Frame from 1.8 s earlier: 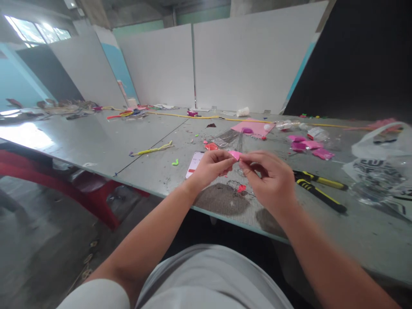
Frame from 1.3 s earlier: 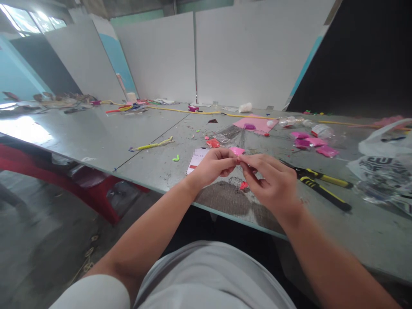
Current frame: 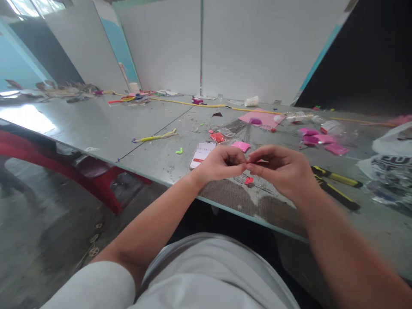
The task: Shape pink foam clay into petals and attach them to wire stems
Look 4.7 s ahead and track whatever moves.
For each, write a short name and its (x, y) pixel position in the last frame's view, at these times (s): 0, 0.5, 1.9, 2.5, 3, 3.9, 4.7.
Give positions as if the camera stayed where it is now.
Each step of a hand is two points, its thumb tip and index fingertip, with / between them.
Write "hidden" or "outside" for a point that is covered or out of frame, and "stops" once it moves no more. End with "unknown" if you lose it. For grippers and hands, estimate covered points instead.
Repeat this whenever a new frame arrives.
small pink clay rosebud: hidden hidden (271, 183) (274, 191) (269, 196) (272, 189) (269, 186)
small pink clay petal: (248, 165) (277, 167) (278, 185) (277, 195) (272, 199) (275, 190) hidden
left hand: (254, 171)/(242, 170) (241, 163)/(238, 165) (274, 183)/(275, 184) (278, 194)/(284, 195) (272, 197)/(279, 198) (274, 194)/(281, 190) (275, 193)/(273, 186)
right hand: (246, 167)/(251, 160) (270, 165)/(271, 165) (274, 180)/(289, 171) (277, 187)/(288, 180) (274, 190)/(278, 184) (268, 179)/(282, 179) (263, 181)/(273, 181)

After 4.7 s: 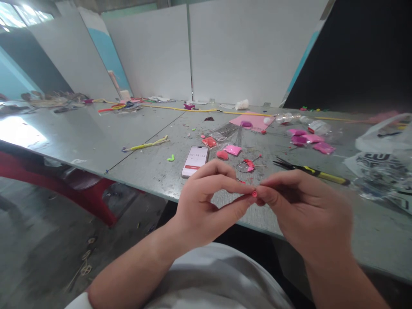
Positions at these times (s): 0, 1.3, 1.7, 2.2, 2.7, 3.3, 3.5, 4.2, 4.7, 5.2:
coral-pink clay lump: (222, 155) (222, 155) (222, 155) (222, 155) (226, 150) (230, 156) (231, 160) (222, 162) (217, 165) (217, 165)
small pink clay rosebud: (254, 194) (242, 183) (228, 183) (219, 183) stops
left hand: (259, 202)/(257, 195) (239, 184)/(241, 183) (217, 177)/(220, 182) (213, 163)/(218, 164) (228, 153)/(229, 151) (236, 152)/(230, 160) (238, 154)/(233, 160) (223, 165)/(228, 158) (204, 134)/(205, 136) (191, 134)/(191, 139)
right hand: (249, 188)/(259, 188) (270, 194)/(267, 178) (270, 185)/(267, 184) (272, 180)/(267, 180) (249, 142)/(247, 147) (239, 156)/(235, 157) (238, 158)/(237, 162) (245, 152)/(248, 154) (246, 151)/(249, 153) (243, 152)/(249, 158)

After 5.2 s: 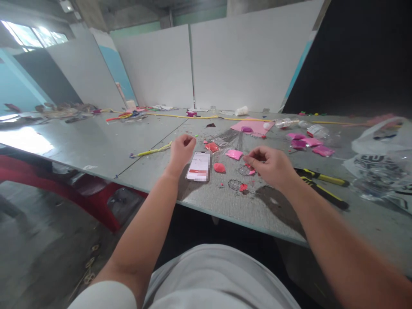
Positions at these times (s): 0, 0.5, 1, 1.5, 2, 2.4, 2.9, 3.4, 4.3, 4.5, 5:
small pink clay petal: (247, 158) (248, 155) (235, 178) (251, 138) (243, 151) (244, 152) (243, 157) (244, 161) (265, 161) (261, 159) (259, 157)
left hand: (195, 140)/(195, 144) (198, 139)/(198, 143) (236, 181)/(232, 188) (255, 142)/(248, 148) (248, 149)/(240, 158) (248, 151)/(240, 158) (247, 158)/(241, 162) (247, 162)/(240, 165) (226, 181)/(226, 179) (220, 191)/(220, 186) (222, 180)/(223, 184)
right hand: (243, 156)/(249, 161) (245, 154)/(248, 159) (239, 182)/(236, 181) (253, 142)/(251, 141) (246, 151)/(243, 153) (246, 155)/(240, 155) (243, 159)/(245, 158) (242, 164)/(246, 156) (260, 161)/(258, 155) (256, 160)/(256, 154) (256, 156)/(256, 153)

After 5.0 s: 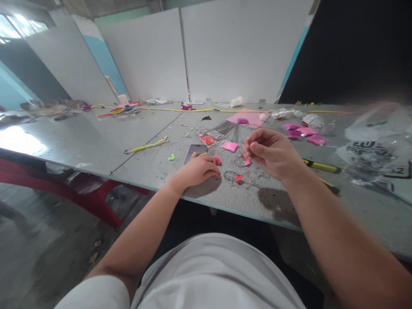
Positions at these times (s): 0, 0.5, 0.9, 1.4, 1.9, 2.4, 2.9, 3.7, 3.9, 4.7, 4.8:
small pink clay rosebud: (218, 176) (221, 167) (224, 157) (237, 147) (237, 148) (237, 149) (238, 151) stops
small pink clay petal: (253, 146) (256, 142) (255, 140) (245, 149) hidden hidden hidden hidden hidden hidden hidden
left hand: (218, 171)/(219, 176) (219, 173)/(221, 178) (226, 158)/(228, 158) (237, 150)/(238, 147) (240, 152)/(238, 149) (240, 154)/(238, 149) (239, 156)/(241, 150) (238, 159)/(242, 155) stops
right hand: (249, 145)/(250, 143) (252, 142)/(253, 142) (253, 139)/(257, 139) (244, 151)/(251, 145) (242, 153)/(245, 152) (242, 153)/(243, 154) (242, 156)/(243, 155) (239, 159)/(250, 157) stops

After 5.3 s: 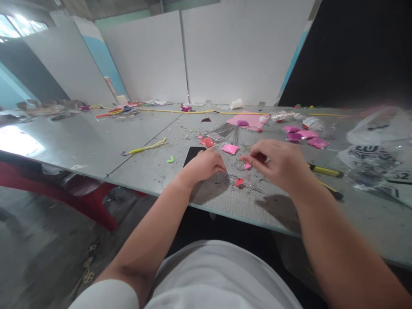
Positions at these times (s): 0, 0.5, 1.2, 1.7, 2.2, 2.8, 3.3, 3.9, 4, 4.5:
coral-pink clay lump: hidden (216, 161) (231, 154) (230, 156) (215, 152) (215, 157) hidden hidden hidden hidden
small pink clay petal: hidden hidden hidden hidden (247, 149) (249, 147) (230, 156) (228, 160) (228, 160) (230, 165)
left hand: (223, 168)/(225, 173) (219, 165)/(222, 161) (237, 154)/(233, 152) (236, 154)/(237, 151) (219, 154)/(221, 150) (217, 160)/(218, 155) (234, 156)/(228, 162) (233, 162)/(226, 166) (232, 162)/(225, 166) (235, 168)/(228, 172)
right hand: (242, 158)/(254, 161) (246, 151)/(258, 157) (239, 154)/(235, 153) (237, 157)/(236, 159) (246, 150)/(253, 151) (247, 149)/(247, 146) (235, 159)/(230, 157) (232, 160)/(227, 164) (232, 161)/(227, 163) (231, 167)/(231, 167)

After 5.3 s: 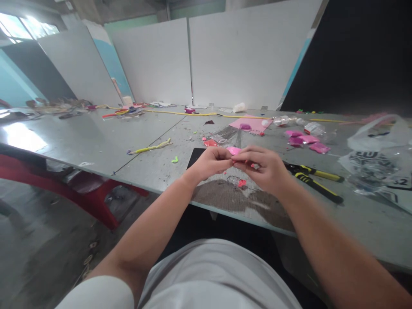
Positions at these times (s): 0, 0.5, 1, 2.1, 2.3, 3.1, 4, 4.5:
small pink clay petal: (233, 161) (241, 157) (239, 158) (230, 155) (232, 158) (233, 164) (246, 160) (257, 161)
left hand: (237, 162)/(228, 167) (236, 158)/(228, 163) (238, 159)/(230, 164) (235, 160)/(229, 164) (237, 162)/(230, 167) (238, 164)/(230, 168) (238, 157)/(231, 164) (225, 169)/(229, 165)
right hand: (235, 164)/(232, 161) (243, 159)/(242, 160) (238, 159)/(241, 157) (237, 163)/(225, 155) (234, 161)/(231, 153) (238, 167)/(231, 167) (241, 162)/(241, 157) (252, 161)/(251, 159)

